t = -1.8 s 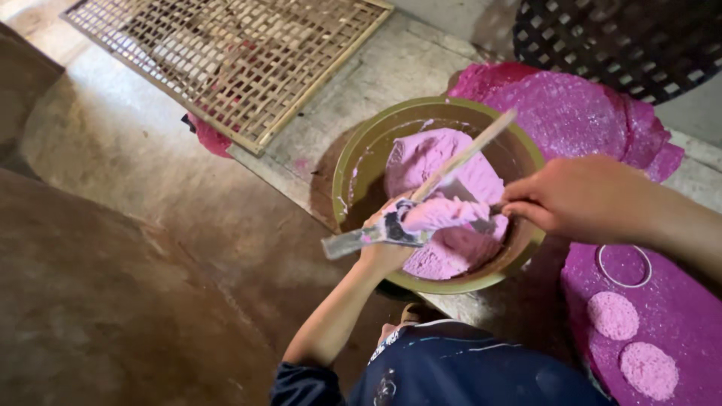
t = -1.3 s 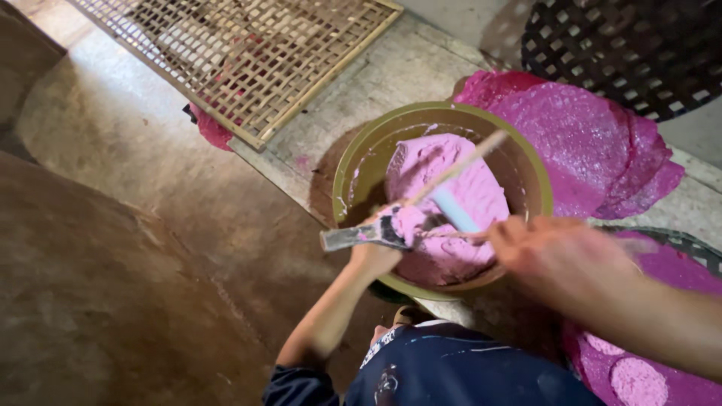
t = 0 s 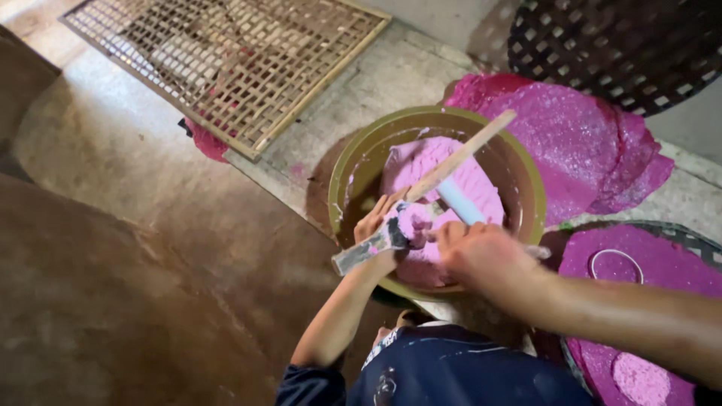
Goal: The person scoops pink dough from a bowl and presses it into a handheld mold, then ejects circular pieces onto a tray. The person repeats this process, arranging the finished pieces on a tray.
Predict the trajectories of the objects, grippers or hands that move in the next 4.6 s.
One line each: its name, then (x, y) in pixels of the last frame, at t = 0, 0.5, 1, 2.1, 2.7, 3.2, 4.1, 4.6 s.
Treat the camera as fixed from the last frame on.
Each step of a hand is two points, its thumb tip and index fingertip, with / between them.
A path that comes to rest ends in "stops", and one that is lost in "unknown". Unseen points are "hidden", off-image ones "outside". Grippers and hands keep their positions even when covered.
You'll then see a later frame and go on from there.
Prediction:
wooden press mold with brass cylinder: (403, 230) (377, 199) (390, 190) (518, 307) (672, 392) outside outside (674, 355)
wooden press handle with white plunger: (440, 173) (388, 142) (397, 130) (705, 329) outside outside outside outside
wooden dough spatula: (438, 235) (425, 243) (438, 233) (427, 252) stops
thin white ring: (616, 272) (616, 272) (616, 272) (616, 272) (616, 272) (616, 272) (629, 331) hidden
round dark woven tray: (654, 310) (654, 310) (654, 310) (654, 310) (654, 310) (641, 338) (714, 340) (714, 340)
round magenta liner sheet: (645, 310) (645, 310) (645, 310) (645, 310) (645, 310) (614, 332) (709, 339) (709, 339)
left hand: (414, 221)/(407, 191) (398, 197)/(388, 173) (392, 190)/(382, 158) (541, 338)/(552, 306) outside (544, 267)/(544, 247) (605, 351)/(628, 329) (632, 241)/(659, 252)
right hand: (464, 242)/(461, 229) (446, 258)/(440, 234) (451, 245)/(442, 226) (720, 329)/(691, 252) outside outside outside outside

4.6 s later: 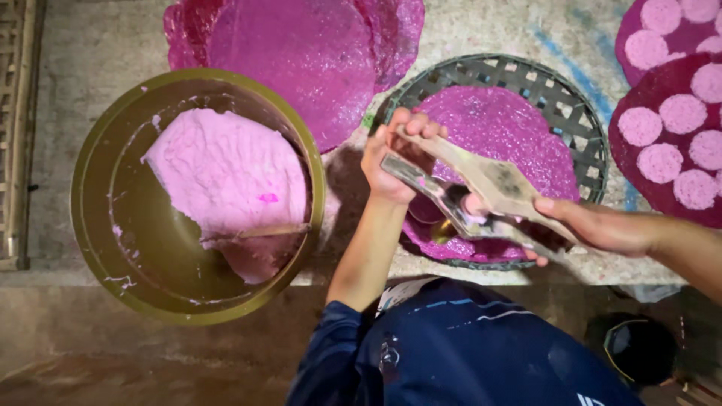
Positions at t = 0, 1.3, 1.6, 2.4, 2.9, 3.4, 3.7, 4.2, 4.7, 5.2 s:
wooden press mold with brass cylinder: (463, 211) (423, 207) (423, 193) (491, 162) (517, 146) (452, 171) (421, 154) (436, 142) (435, 155) (435, 134)
wooden press handle with white plunger: (499, 184) (443, 187) (449, 175) (539, 168) (562, 155) (477, 148) (435, 132) (448, 121) (445, 133) (442, 114)
thin white ring: hidden (423, 211) (423, 211) (432, 206) (422, 150) (426, 162) stops
left hand: (375, 132)/(401, 128) (343, 135)/(358, 142) (349, 121)/(365, 129) (428, 236)/(422, 169) (426, 173)/(401, 116) (391, 86)/(408, 86) (342, 85)/(358, 95) (362, 80)/(374, 94) (364, 88)/(370, 101) (367, 66)/(372, 82)
right hand: (533, 203)/(518, 241) (471, 204)/(481, 233) (481, 194)/(490, 219) (569, 213)/(518, 200) (585, 201)/(534, 191) (510, 159)/(511, 205) (463, 143)/(478, 171) (475, 135)/(494, 146) (470, 140)/(484, 159) (474, 128)/(485, 139)

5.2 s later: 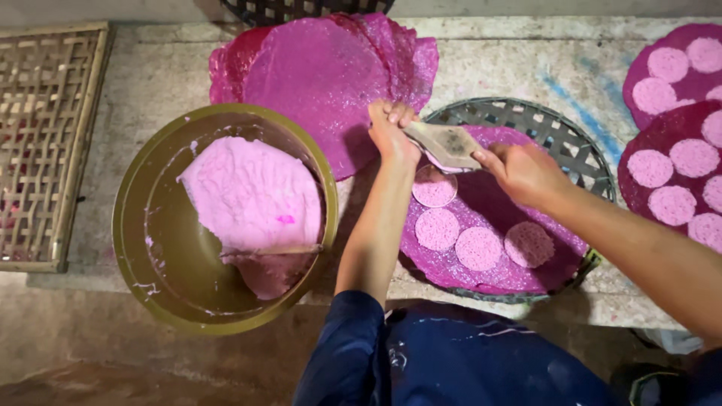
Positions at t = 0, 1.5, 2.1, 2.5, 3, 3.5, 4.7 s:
wooden press mold with brass cylinder: (443, 161) (608, 189) (562, 321) outside (185, 405) (144, 328) (197, 273)
wooden press handle with white plunger: (450, 143) (632, 190) (590, 323) outside (295, 322) (105, 273) (192, 209)
wooden dough spatula: (274, 250) (274, 250) (274, 250) (274, 250) (274, 250) (267, 239) (241, 230)
thin white ring: (434, 186) (438, 180) (474, 154) stops
left hand: (384, 99)/(388, 113) (453, 201)/(426, 154) (589, 399)/(657, 338) outside outside/(227, 395) (163, 305)/(148, 299) (217, 271)/(187, 247)
right hand: (479, 157)/(491, 168) (640, 230)/(586, 230) (630, 366)/(657, 330) outside (321, 258)/(294, 276) (267, 263)/(264, 247) (242, 246)/(222, 237)

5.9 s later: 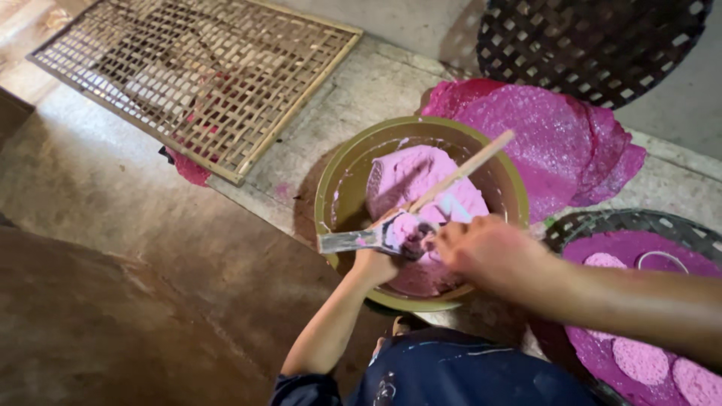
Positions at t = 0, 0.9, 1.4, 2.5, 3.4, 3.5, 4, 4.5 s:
wooden press mold with brass cylinder: (400, 236) (366, 199) (368, 189) (399, 198) (538, 304) (577, 328) (700, 387) outside
wooden press handle with white plunger: (442, 186) (374, 143) (366, 133) (404, 120) outside outside outside outside
wooden dough spatula: (433, 236) (417, 241) (421, 241) (428, 172) (401, 257) stops
round magenta liner sheet: (654, 316) (654, 316) (654, 316) (654, 316) (654, 316) (654, 316) (654, 316) (616, 314)
left hand: (415, 240)/(413, 212) (383, 198)/(372, 171) (381, 196)/(372, 176) (426, 219)/(423, 201) (549, 346)/(567, 307) (582, 365)/(602, 325) outside/(709, 400) (592, 234)/(596, 218)
right hand: (459, 241)/(449, 228) (438, 256)/(430, 234) (441, 260)/(430, 239) (435, 200)/(431, 197) outside/(696, 219) outside outside outside

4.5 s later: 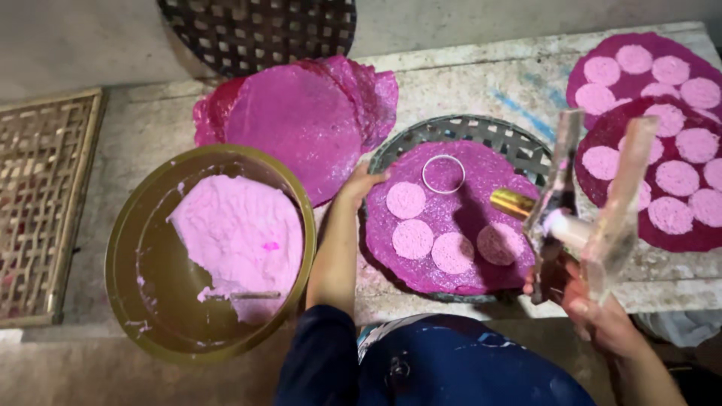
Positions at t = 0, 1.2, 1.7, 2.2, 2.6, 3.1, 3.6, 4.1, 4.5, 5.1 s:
wooden press mold with brass cylinder: (548, 217) (558, 230) (540, 224) (535, 224) (471, 232) (432, 222) (430, 220) (413, 216) (419, 210) (436, 206)
wooden press handle with white plunger: (609, 242) (613, 262) (592, 251) (587, 250) (514, 237) (461, 201) (448, 203) (432, 201) (440, 192) (473, 208)
thin white ring: (443, 174) (443, 221) (436, 211) (427, 218) (418, 226) stops
round dark woven tray: (465, 206) (477, 222) (461, 201) (455, 199) stops
round magenta liner sheet: (455, 218) (482, 242) (478, 212) (469, 209) stops
left hand: (392, 174)/(392, 155) (391, 239)/(390, 223) (397, 257)/(390, 235) (412, 243)/(418, 230) (411, 219)/(410, 186) (359, 150)/(377, 153) (363, 160)/(374, 162) (348, 148)/(362, 153) (358, 146)/(369, 151) (394, 187)/(397, 167)
right hand: (576, 307)/(545, 254) (569, 309)/(550, 258) (554, 305)/(537, 253) (548, 301)/(536, 252) (524, 283)/(489, 272) (490, 214)/(487, 258) (469, 217)/(489, 256) (456, 218)/(469, 253) (462, 209)/(475, 242) (497, 235)/(484, 248)

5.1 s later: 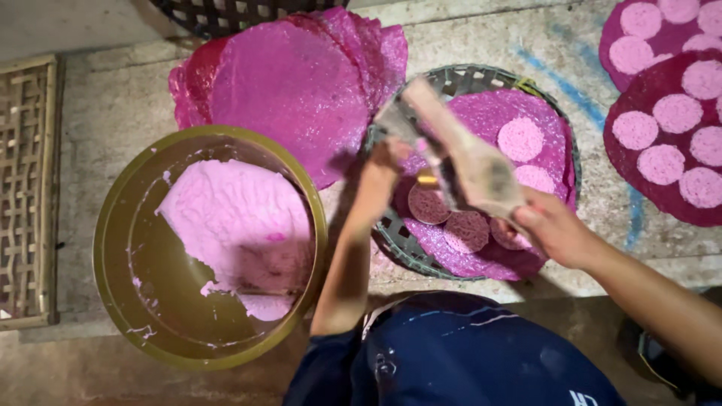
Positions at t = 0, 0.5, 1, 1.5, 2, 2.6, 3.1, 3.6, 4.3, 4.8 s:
wooden press mold with brass cylinder: (449, 178) (609, 175) (600, 191) (493, 176) (497, 173) (499, 173) (496, 155) (514, 150) (589, 185) (601, 186)
wooden press handle with white plunger: (490, 178) (661, 188) (639, 206) (510, 155) (513, 154) (515, 155) (513, 137) (534, 146) (612, 193) (624, 193)
thin white ring: (430, 202) (452, 179) (480, 175) (480, 181) (480, 181) (480, 181) (480, 181) (480, 181) (482, 179) (477, 169)
left hand: (401, 160)/(403, 136) (448, 209)/(441, 145) (486, 182)/(475, 121) (426, 94)/(440, 106) (433, 101)/(439, 116) (441, 97)/(445, 113) (446, 73)/(448, 90) (475, 173)/(479, 173) (472, 195)/(472, 154) (473, 193)/(458, 134)
right hand: (518, 208)/(501, 219) (675, 240)/(599, 222) (654, 251)/(596, 241) (543, 170)/(545, 207) (539, 167)/(551, 189) (542, 166)/(547, 188) (544, 155)/(543, 161) (561, 164)/(556, 187) (627, 228)/(580, 228) (639, 232)/(591, 225)

